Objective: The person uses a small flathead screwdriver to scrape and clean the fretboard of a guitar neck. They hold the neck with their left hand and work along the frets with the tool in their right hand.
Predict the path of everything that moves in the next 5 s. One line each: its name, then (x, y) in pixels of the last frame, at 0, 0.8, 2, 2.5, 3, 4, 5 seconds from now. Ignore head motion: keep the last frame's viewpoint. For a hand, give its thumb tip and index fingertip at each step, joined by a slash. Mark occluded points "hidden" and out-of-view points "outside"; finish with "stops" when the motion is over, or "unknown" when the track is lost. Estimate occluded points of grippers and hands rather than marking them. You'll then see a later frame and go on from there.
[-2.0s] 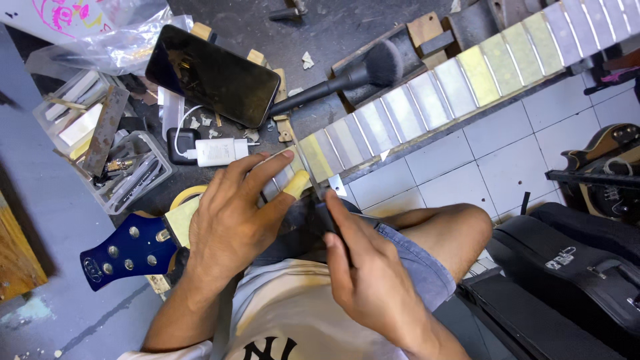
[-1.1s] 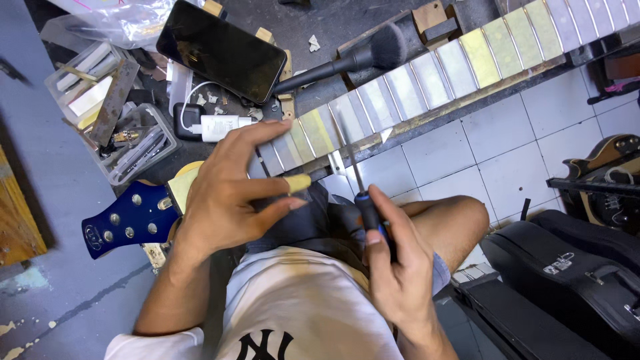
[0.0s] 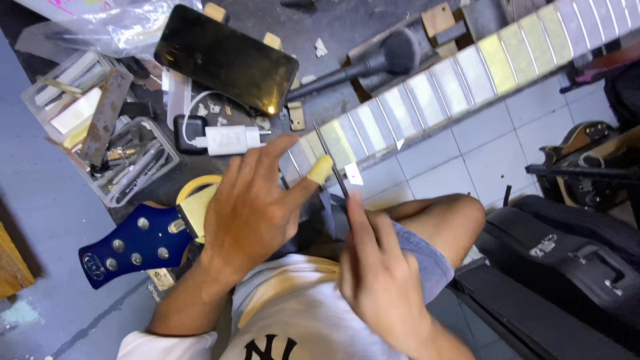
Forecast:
small screwdriver-like file with black and blue handle: (346, 194) (358, 224) (340, 186) (344, 206) (332, 176) (360, 229) (348, 191)
left hand: (298, 182)/(326, 168) (298, 184)/(311, 179) (303, 180)/(306, 171) (306, 186)/(306, 179) (312, 187)/(312, 175) (304, 179)/(328, 173) (309, 182)/(332, 169)
right hand: (349, 253)/(360, 201) (370, 271)/(370, 229) (348, 242)/(356, 191) (350, 254)/(355, 207) (337, 242)/(348, 190) (376, 269)/(370, 241) (358, 241)/(358, 208)

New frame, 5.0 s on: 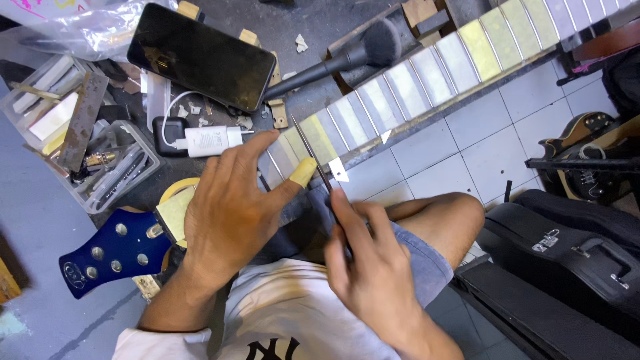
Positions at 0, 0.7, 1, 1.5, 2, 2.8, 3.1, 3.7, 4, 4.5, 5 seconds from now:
small screwdriver-like file with black and blue handle: (329, 189) (347, 228) (314, 168) (319, 173) (347, 231) (341, 214) (323, 204) (346, 216) (361, 224) (351, 230) (331, 236)
left hand: (289, 182)/(311, 167) (276, 183)/(303, 170) (285, 180)/(304, 170) (290, 181)/(293, 176) (295, 189)/(298, 175) (301, 186)/(295, 161) (301, 189)/(293, 164) (303, 184)/(286, 152) (306, 180)/(288, 153) (301, 179)/(287, 152) (299, 203)/(300, 175)
right hand: (342, 240)/(339, 205) (351, 276)/(345, 235) (333, 240)/(320, 189) (337, 239)/(322, 186) (351, 272)/(353, 239) (350, 260)/(355, 224) (334, 246)/(339, 210) (358, 259)/(364, 225) (377, 263)/(379, 230) (367, 270)/(370, 234) (346, 272)/(348, 240)

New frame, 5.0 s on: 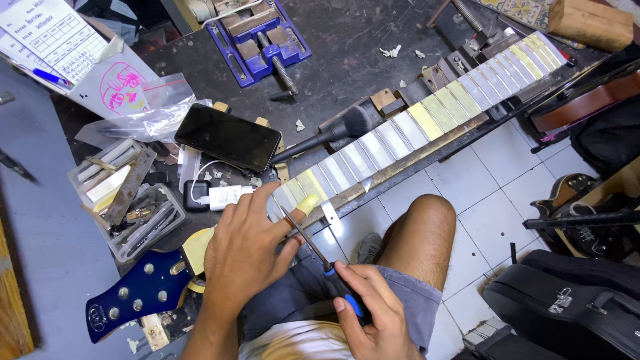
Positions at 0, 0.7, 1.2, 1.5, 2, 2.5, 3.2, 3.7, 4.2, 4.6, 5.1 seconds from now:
small screwdriver-like file with black and blue handle: (325, 262) (358, 255) (343, 256) (332, 238) (343, 257) (345, 262) (338, 221) (336, 256) (337, 248) (349, 268) (342, 253)
left hand: (299, 240)/(299, 214) (290, 227)/(291, 232) (291, 223)/(297, 223) (287, 222)/(305, 213) (285, 227)/(304, 212) (283, 228)/(301, 221) (290, 218)/(287, 227) (289, 220)/(298, 222) (287, 222)/(294, 226) (297, 216)/(305, 210) (297, 221)/(293, 228)
right hand: (339, 296)/(339, 263) (380, 291)/(379, 255) (357, 296)/(348, 268) (339, 274)/(334, 239) (356, 291)/(347, 256) (370, 289)/(357, 256) (352, 256)/(345, 222) (347, 302)/(341, 265) (341, 296)/(336, 255) (362, 312)/(346, 275) (353, 297)/(347, 257)

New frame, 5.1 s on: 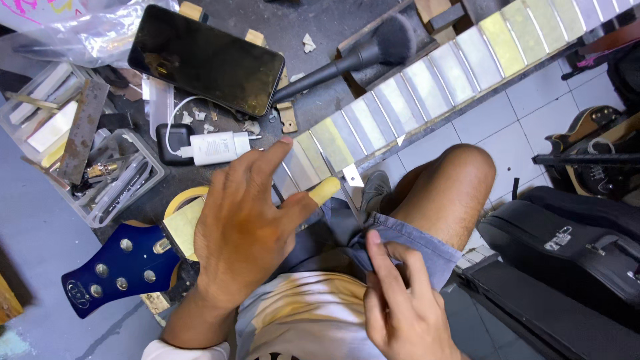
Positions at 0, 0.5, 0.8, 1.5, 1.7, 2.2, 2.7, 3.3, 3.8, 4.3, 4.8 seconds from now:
small screwdriver-like file with black and blue handle: (363, 227) (370, 222) (365, 234) (342, 193) (360, 224) (367, 238) (367, 233) (329, 172) (350, 209) (356, 212) (363, 228)
left hand: (307, 191)/(303, 201) (297, 192)/(298, 201) (297, 186)/(306, 187) (290, 189)/(304, 187) (290, 189)/(301, 190) (291, 189)/(305, 187) (287, 190)/(307, 184) (290, 195)/(312, 188) (290, 193)/(304, 193) (291, 193)/(308, 190) (291, 191)/(300, 190)
right hand: (374, 277)/(370, 234) (388, 263)/(391, 225) (378, 280)/(373, 248) (357, 255)/(358, 201) (368, 274)/(365, 233) (378, 286)/(370, 244) (381, 284)/(372, 240) (349, 250)/(342, 197) (366, 267)/(355, 219) (366, 271)/(357, 225) (371, 294)/(363, 232)

